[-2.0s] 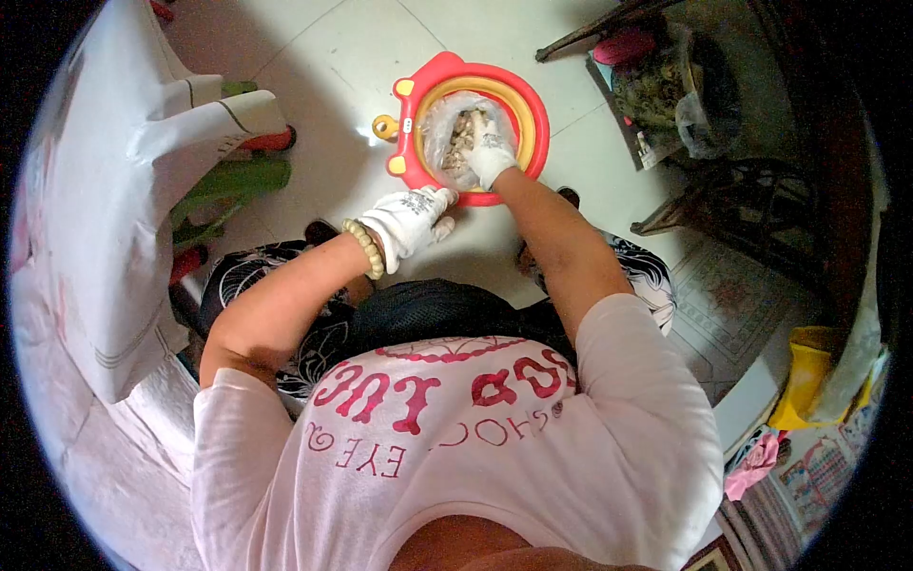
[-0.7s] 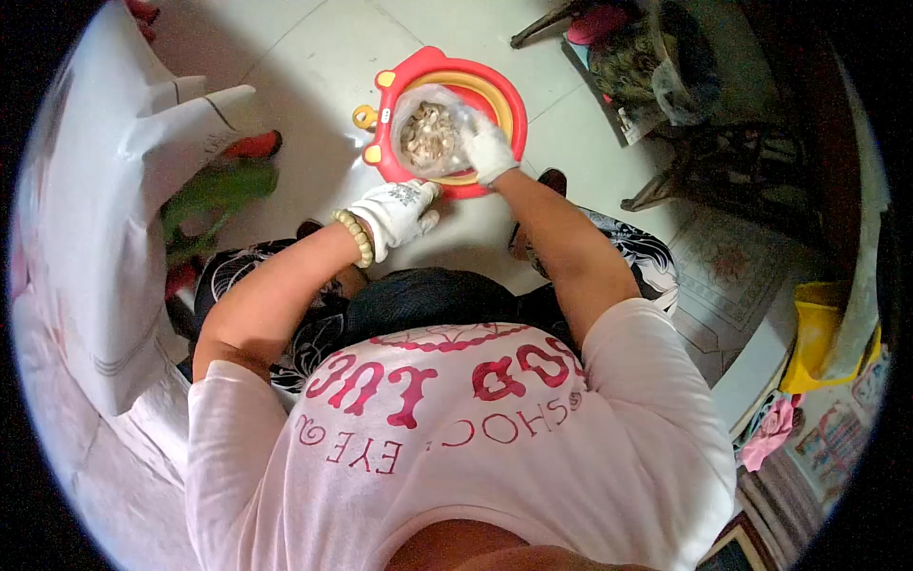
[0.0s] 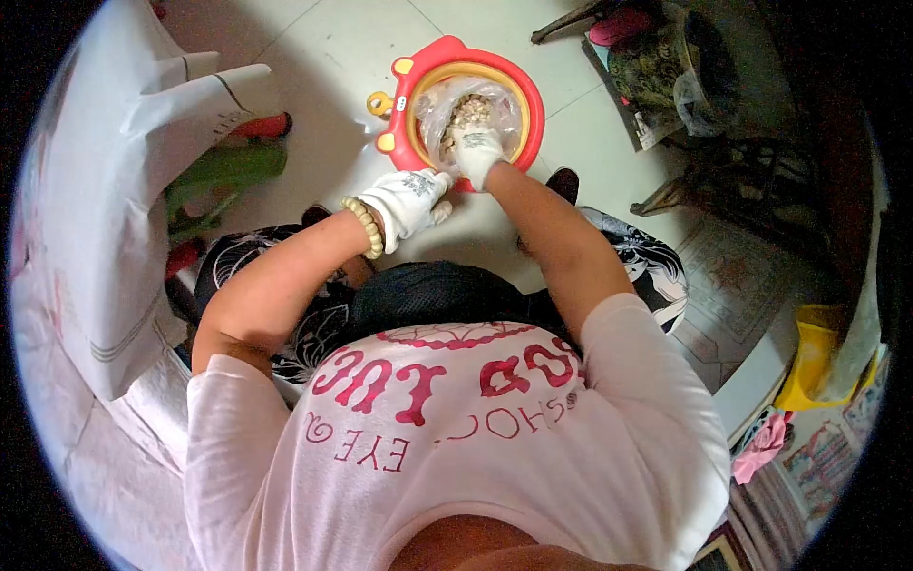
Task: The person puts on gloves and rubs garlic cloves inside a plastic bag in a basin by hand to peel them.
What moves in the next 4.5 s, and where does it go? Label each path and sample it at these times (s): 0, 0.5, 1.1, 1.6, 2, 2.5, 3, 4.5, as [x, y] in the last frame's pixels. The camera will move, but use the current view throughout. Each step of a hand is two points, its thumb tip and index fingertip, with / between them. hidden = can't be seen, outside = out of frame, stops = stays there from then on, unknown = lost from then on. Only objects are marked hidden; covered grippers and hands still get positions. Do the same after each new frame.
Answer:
left hand: [447, 208]/[444, 181] [445, 205]/[441, 177] [442, 203]/[439, 175] [440, 200]/[432, 180] [442, 202]/[438, 175] [439, 198]/[433, 173] [440, 204]/[433, 180] [431, 199]/[423, 180]
right hand: [458, 146]/[458, 134] [482, 125]/[488, 110] [478, 142]/[472, 126] [479, 132]/[487, 100] [428, 134]/[419, 117] [451, 134]/[446, 122] [468, 126]/[468, 112] [469, 125]/[465, 117]

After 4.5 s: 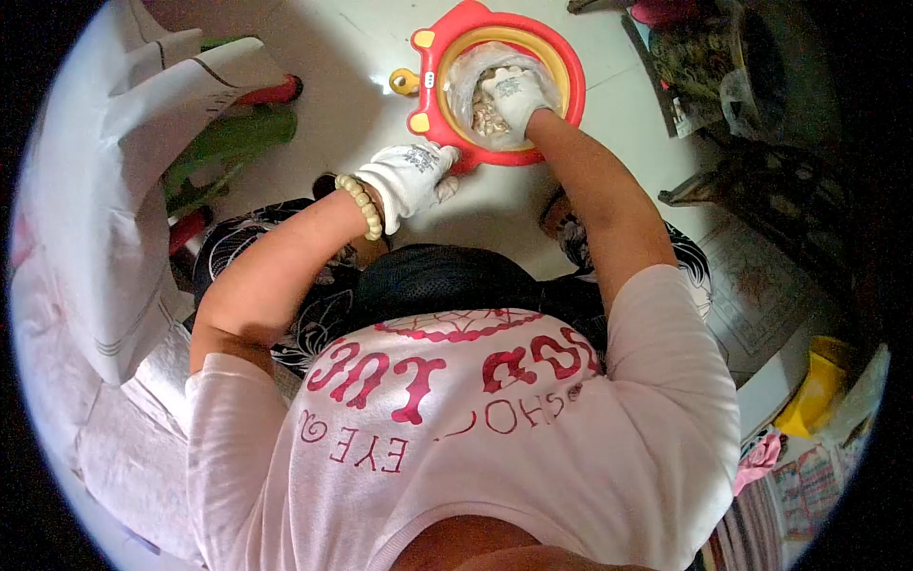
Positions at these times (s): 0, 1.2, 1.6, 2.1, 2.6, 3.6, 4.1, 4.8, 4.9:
left hand: [452, 182]/[444, 161] [456, 173]/[453, 150] [467, 163]/[461, 137] [490, 115]/[497, 103] [506, 93]/[514, 94] [491, 90]/[492, 75] [500, 99]/[510, 76] [496, 88]/[500, 84] [493, 86]/[496, 86]
right hand: [497, 98]/[493, 89] [481, 102]/[477, 90] [491, 89]/[492, 87] [512, 100]/[502, 93] [513, 86]/[506, 94] [512, 83]/[515, 69] [499, 83]/[504, 71] [497, 84]/[496, 77] [498, 84]/[497, 78]

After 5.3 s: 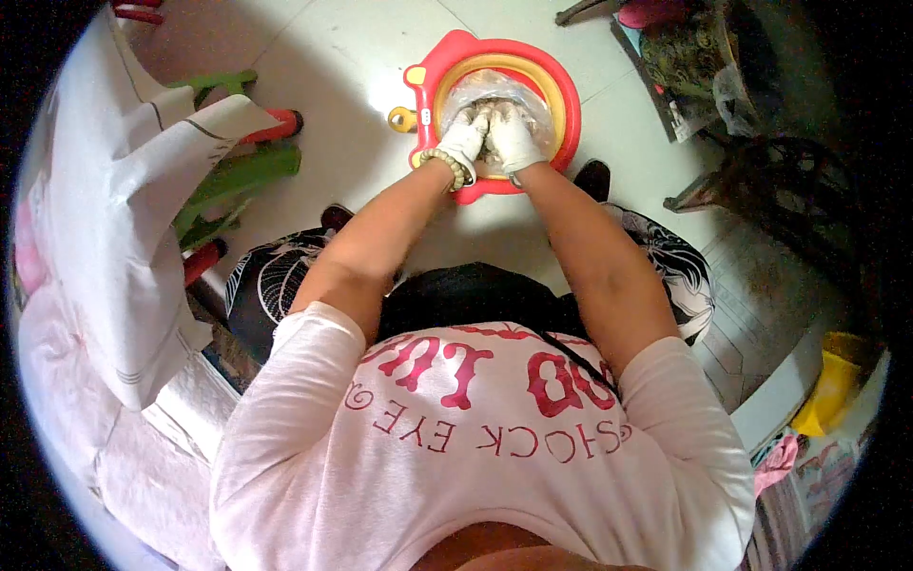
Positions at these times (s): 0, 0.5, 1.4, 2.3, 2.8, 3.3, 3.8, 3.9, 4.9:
clear plastic bag of garlic cloves: [494, 121] [499, 134] [501, 134] [496, 123] [492, 123] [485, 113] [476, 112] [476, 117] [485, 125]
left hand: [489, 108]/[486, 107] [490, 113]/[494, 109] [492, 121]/[501, 126] [482, 125]/[479, 124] [471, 123]/[468, 111] [471, 129]/[454, 96] [467, 128]/[443, 96] [463, 128]/[439, 97] [467, 131]/[445, 111]
right hand: [492, 111]/[495, 106] [505, 114]/[497, 117] [505, 120]/[497, 121] [495, 133]/[489, 125] [510, 109]/[514, 104] [498, 101]/[508, 77] [471, 108]/[470, 97] [478, 110]/[471, 99] [499, 127]/[497, 105]

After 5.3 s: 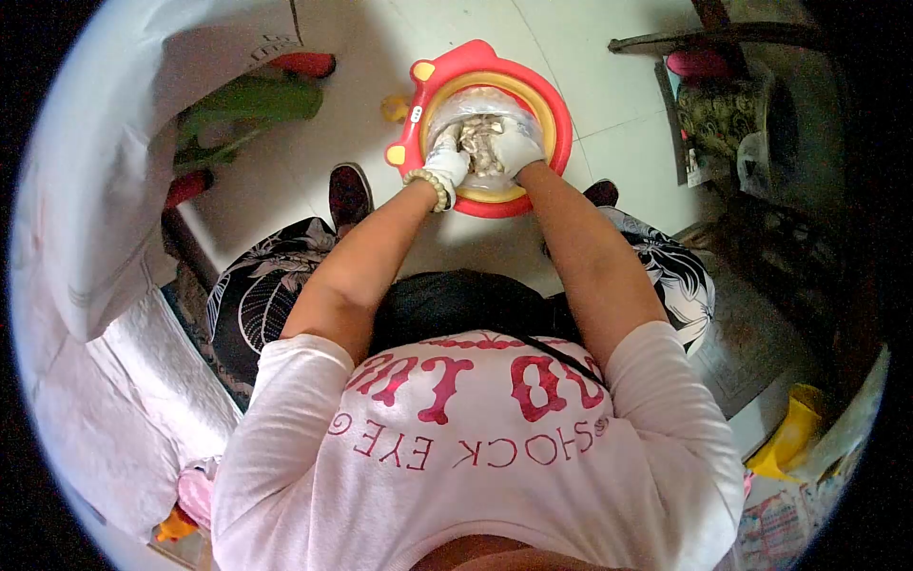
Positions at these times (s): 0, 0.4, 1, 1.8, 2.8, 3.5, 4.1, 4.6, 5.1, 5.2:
left hand: [464, 151]/[461, 121] [466, 152]/[452, 121] [480, 147]/[474, 129] [470, 143]/[470, 128] [455, 134]/[447, 127] [460, 139]/[450, 128] [466, 154]/[472, 140] [484, 154]/[485, 137] [485, 143]/[481, 133] [486, 142]/[481, 132]
right hand: [489, 141]/[491, 126] [502, 147]/[506, 121] [497, 154]/[491, 134] [483, 146]/[479, 141] [502, 141]/[502, 127] [493, 131]/[498, 120] [489, 144]/[485, 139] stops

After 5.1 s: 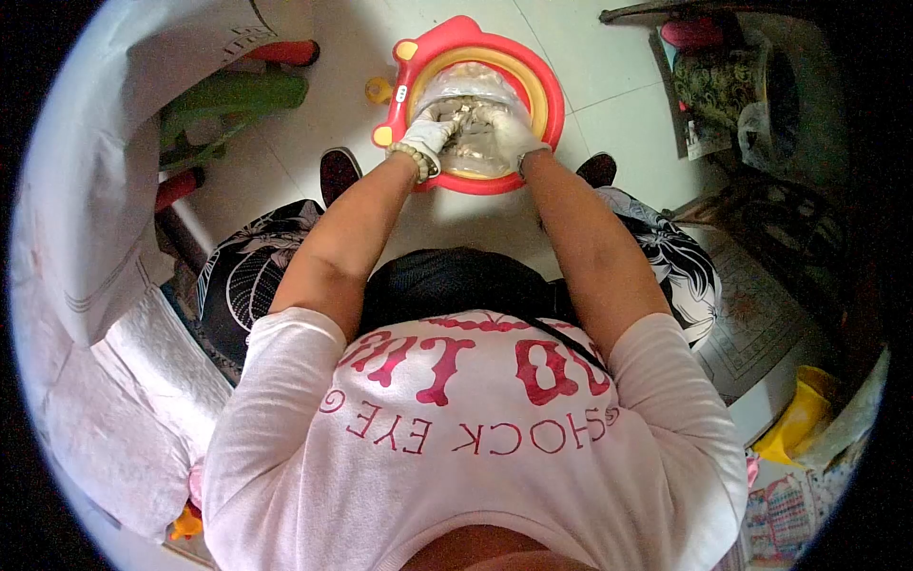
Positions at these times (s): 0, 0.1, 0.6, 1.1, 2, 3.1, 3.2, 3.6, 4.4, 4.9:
left hand: [467, 118]/[463, 109] [468, 116]/[463, 107] [459, 113]/[461, 108] [453, 116]/[457, 108] [446, 127]/[443, 117] [457, 128]/[454, 114] [454, 121]/[451, 106] [454, 107]/[449, 98] [429, 156]/[432, 147] [449, 146]/[457, 141]
right hand: [478, 111]/[467, 115] [479, 114]/[469, 115] [477, 115]/[467, 113] [475, 109]/[464, 113] [481, 138]/[489, 128] [459, 139]/[460, 139] [460, 130]/[457, 132] [457, 120]/[455, 127] [475, 151]/[487, 129] [462, 145]/[469, 123]

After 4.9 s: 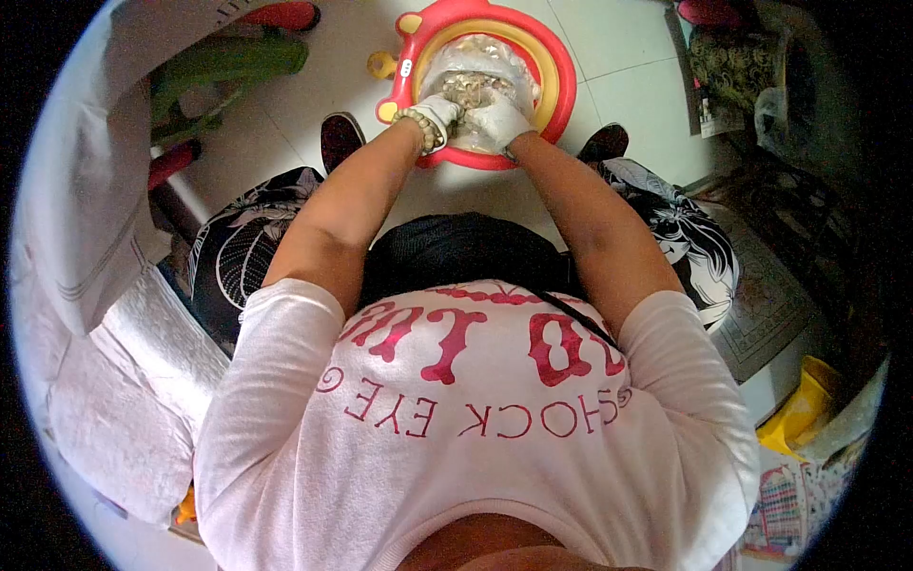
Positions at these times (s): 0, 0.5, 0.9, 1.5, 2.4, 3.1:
left hand: [456, 115]/[463, 110] [464, 96]/[469, 87] [461, 94]/[454, 84] [451, 112]/[444, 70] [448, 106]/[446, 97] [497, 93]/[494, 69]
right hand: [469, 114]/[477, 92] [478, 95]/[480, 92] [489, 93]/[502, 85] [519, 105]/[524, 98] [531, 118]/[528, 122] [525, 110]/[512, 114]

